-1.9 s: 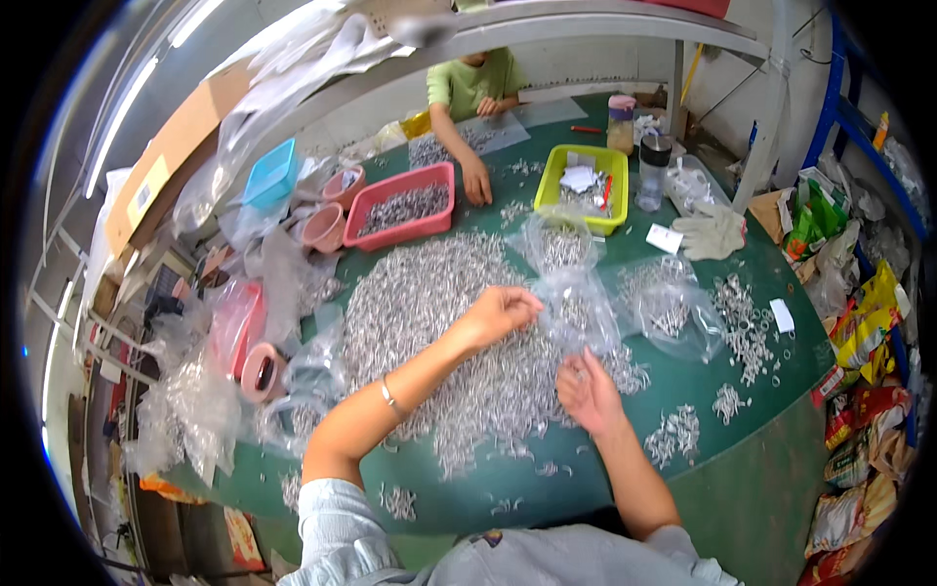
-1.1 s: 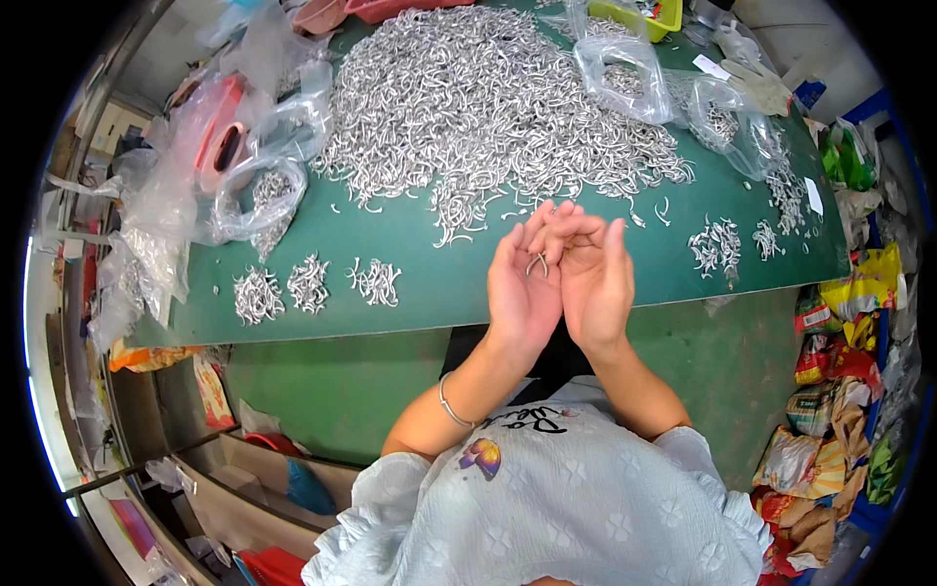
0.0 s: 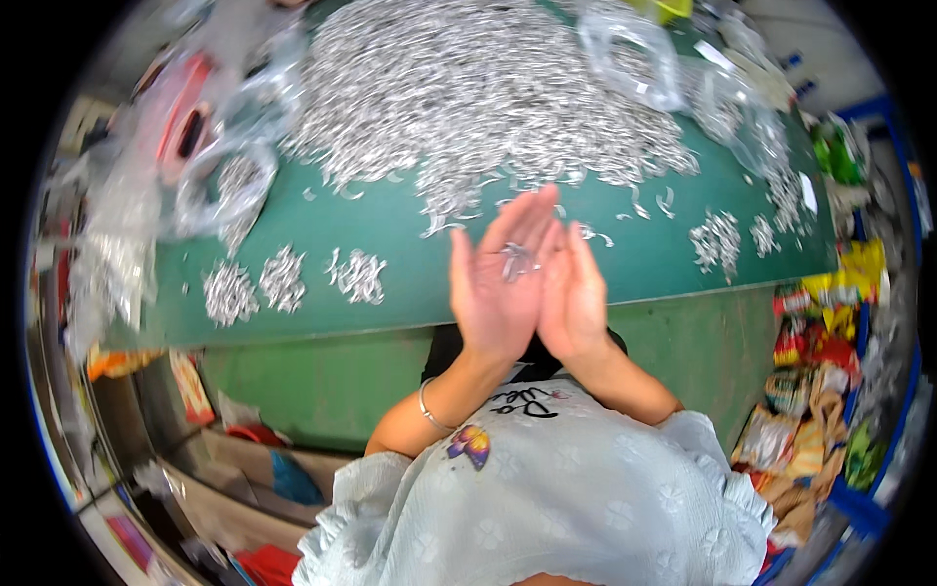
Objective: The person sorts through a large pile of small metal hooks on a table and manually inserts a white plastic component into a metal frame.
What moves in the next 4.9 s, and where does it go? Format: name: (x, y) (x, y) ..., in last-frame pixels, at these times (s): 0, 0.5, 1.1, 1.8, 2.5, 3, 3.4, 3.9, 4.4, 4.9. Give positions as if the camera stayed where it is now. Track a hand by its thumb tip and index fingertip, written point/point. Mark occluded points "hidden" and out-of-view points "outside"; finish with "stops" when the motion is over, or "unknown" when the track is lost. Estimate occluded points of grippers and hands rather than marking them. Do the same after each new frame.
handful of metal hooks: (515, 261) (608, 253) (518, 281) (518, 281) (518, 281) (518, 281) (516, 282) hidden hidden hidden
small cluster of metal hooks: (590, 234) (590, 234) (590, 234) (590, 234) (590, 234) (599, 228) (579, 251) (584, 253) hidden hidden
left hand: (449, 229)/(533, 194) (594, 259)/(606, 207) (506, 286)/(507, 258) (520, 305)/(511, 261) (508, 299)/(507, 254) (487, 280)/(490, 264) (500, 294)/(505, 267) (530, 288)/(539, 267) (568, 285)/(578, 253) (559, 273)/(574, 243)
right hand: (577, 221)/(528, 205) (589, 223)/(564, 210) (765, 220)/(766, 216) (584, 256)/(587, 225) (543, 287)/(542, 271) (596, 244)/(603, 226) (590, 248)/(588, 237) (591, 267)/(593, 252) (607, 255)/(609, 239) (626, 263)/(631, 260)

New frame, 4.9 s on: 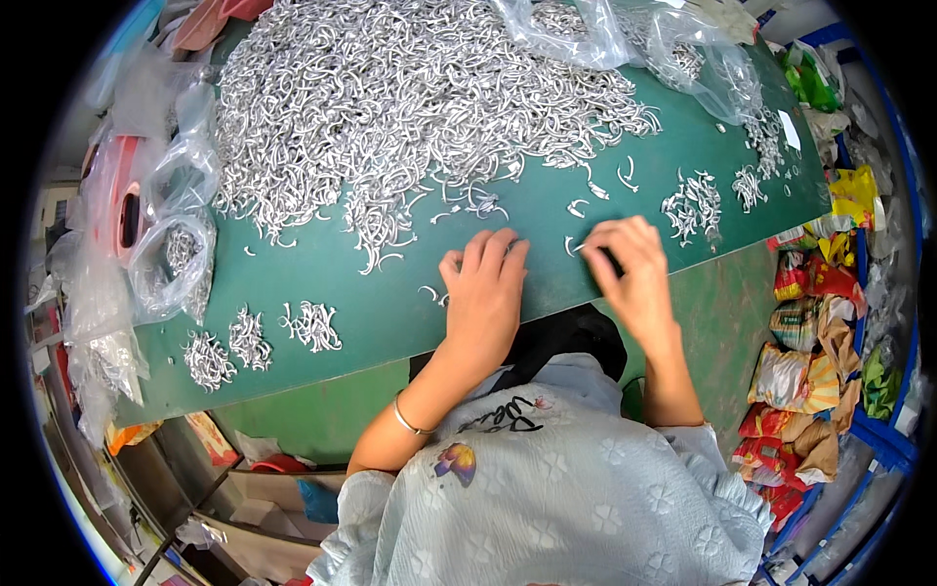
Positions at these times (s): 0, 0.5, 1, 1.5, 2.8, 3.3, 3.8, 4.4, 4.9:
left hand: (517, 277)/(525, 242) (554, 254)/(559, 220) (530, 239)/(536, 214) (536, 279)/(542, 270) (515, 275)/(521, 247) (524, 270)/(532, 240) (525, 255)/(536, 222) (529, 288)/(542, 264) (511, 295)/(518, 283)
right hand: (589, 252)/(594, 248) (604, 222)/(606, 208) (551, 238)/(547, 226) (550, 240)/(543, 233) (577, 236)/(578, 227) (566, 223)/(567, 207) (565, 267)/(572, 258) (618, 225)/(629, 209) (582, 201)/(593, 197)

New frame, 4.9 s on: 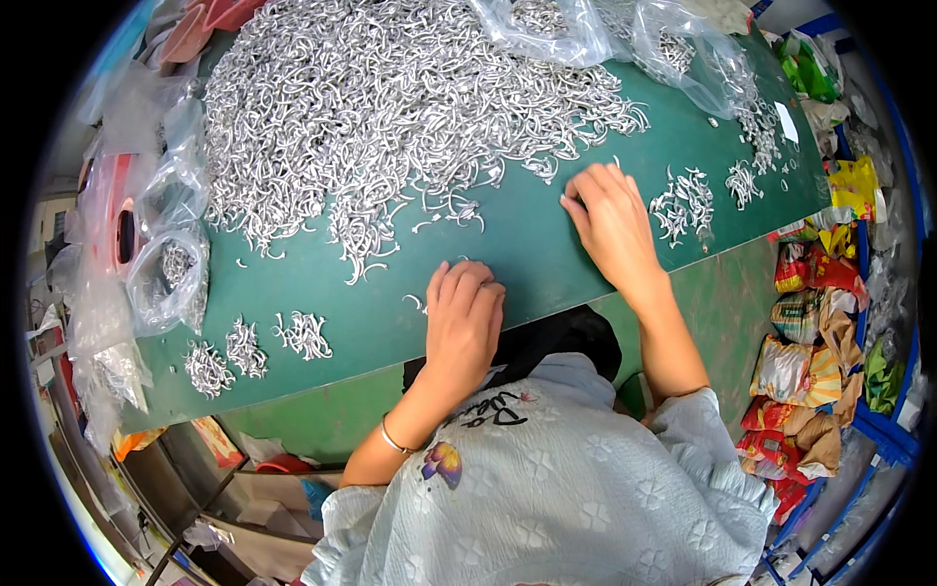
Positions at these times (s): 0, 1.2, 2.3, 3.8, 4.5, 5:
left hand: (496, 300)/(501, 290) (513, 284)/(517, 261) (543, 291)/(539, 246) (492, 298)/(492, 286) (492, 300)/(492, 279) unknown
right hand: (565, 203)/(576, 199) (548, 193)/(551, 177) (554, 242)/(558, 232) (564, 180)/(567, 175) (537, 177)/(541, 165) (541, 186)/(541, 169)

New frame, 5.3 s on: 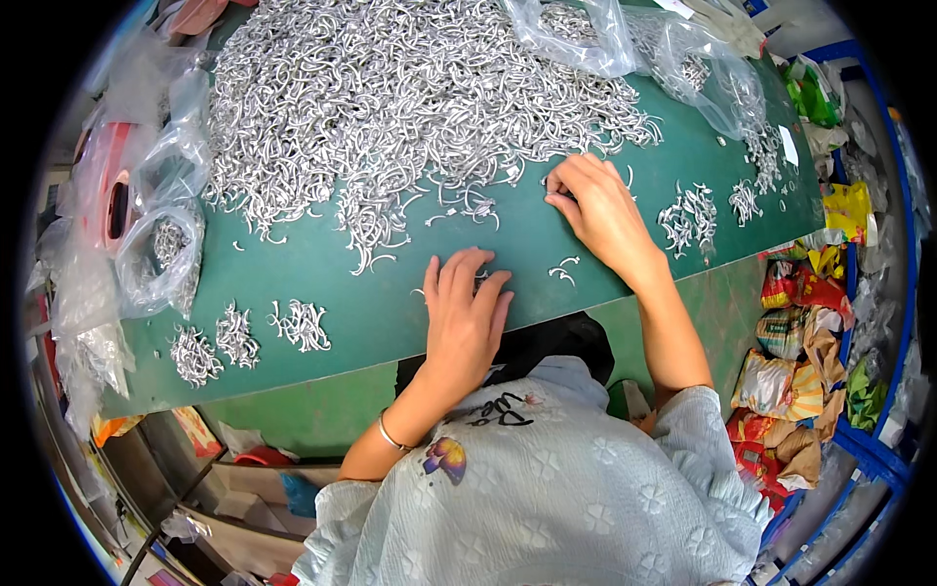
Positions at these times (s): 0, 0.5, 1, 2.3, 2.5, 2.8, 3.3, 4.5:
left hand: (502, 298)/(505, 275) (517, 298)/(524, 276) (494, 293)/(500, 264) (515, 299)/(524, 266) (491, 298)/(495, 269) (486, 302)/(486, 279) (487, 303)/(484, 282) (434, 317)/(414, 286)
right hand: (552, 199)/(558, 196) (576, 225)/(577, 206) (532, 228)/(534, 224) (564, 208)/(570, 199) (544, 218)/(548, 213) (501, 221)/(510, 212) (506, 241)/(507, 226) (479, 254)/(474, 234)

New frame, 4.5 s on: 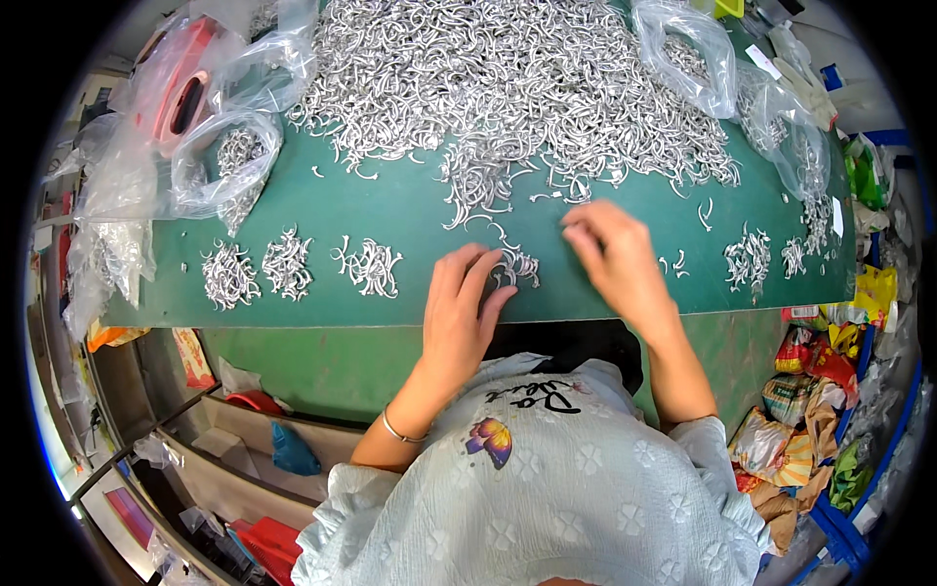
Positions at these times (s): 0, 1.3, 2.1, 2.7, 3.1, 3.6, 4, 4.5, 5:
left hand: (506, 292)/(499, 255) (567, 251)/(569, 228) (547, 273)/(552, 252) (540, 287)/(561, 251) (574, 295)/(584, 263) (572, 296)/(587, 271) (533, 218)/(537, 191) (513, 233)/(515, 228) (528, 238)/(530, 227)
right hand: (568, 241)/(568, 222) (593, 235)/(597, 230) (590, 262)/(584, 248) (594, 281)/(590, 263) (575, 241)/(569, 222) (579, 209)/(577, 188) (597, 203)/(597, 193) (628, 203)/(634, 196) (649, 241)/(652, 221)

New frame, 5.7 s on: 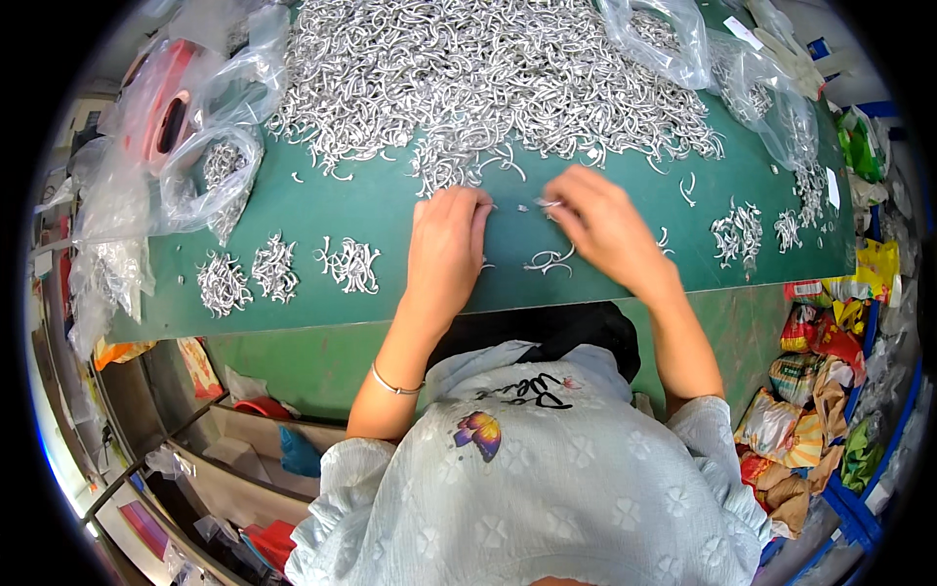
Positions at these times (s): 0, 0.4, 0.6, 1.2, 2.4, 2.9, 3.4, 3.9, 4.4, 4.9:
curved metal hook with thick end: (550, 204) (504, 235) (511, 234) (496, 252) stops
small curved metal hook: hidden hidden hidden hidden (538, 182) (528, 221) (522, 214) (699, 173) (749, 165) hidden
left hand: (482, 208)/(485, 199) (455, 227)/(456, 215) (501, 236)/(506, 223) (611, 238)/(621, 221) (447, 210)/(449, 194) (451, 211)/(450, 195) (438, 228)/(435, 212) (443, 230)/(439, 211) (442, 230)/(438, 211) (445, 227)/(442, 202)
right hand: (553, 211)/(553, 201) (509, 244)/(512, 233) (601, 212)/(604, 203) (663, 212)/(657, 202) (548, 188)/(556, 182) (538, 220)/(541, 206) (543, 218)/(540, 209) (698, 178)/(704, 179) (748, 165)/(754, 169) (750, 169)/(763, 161)

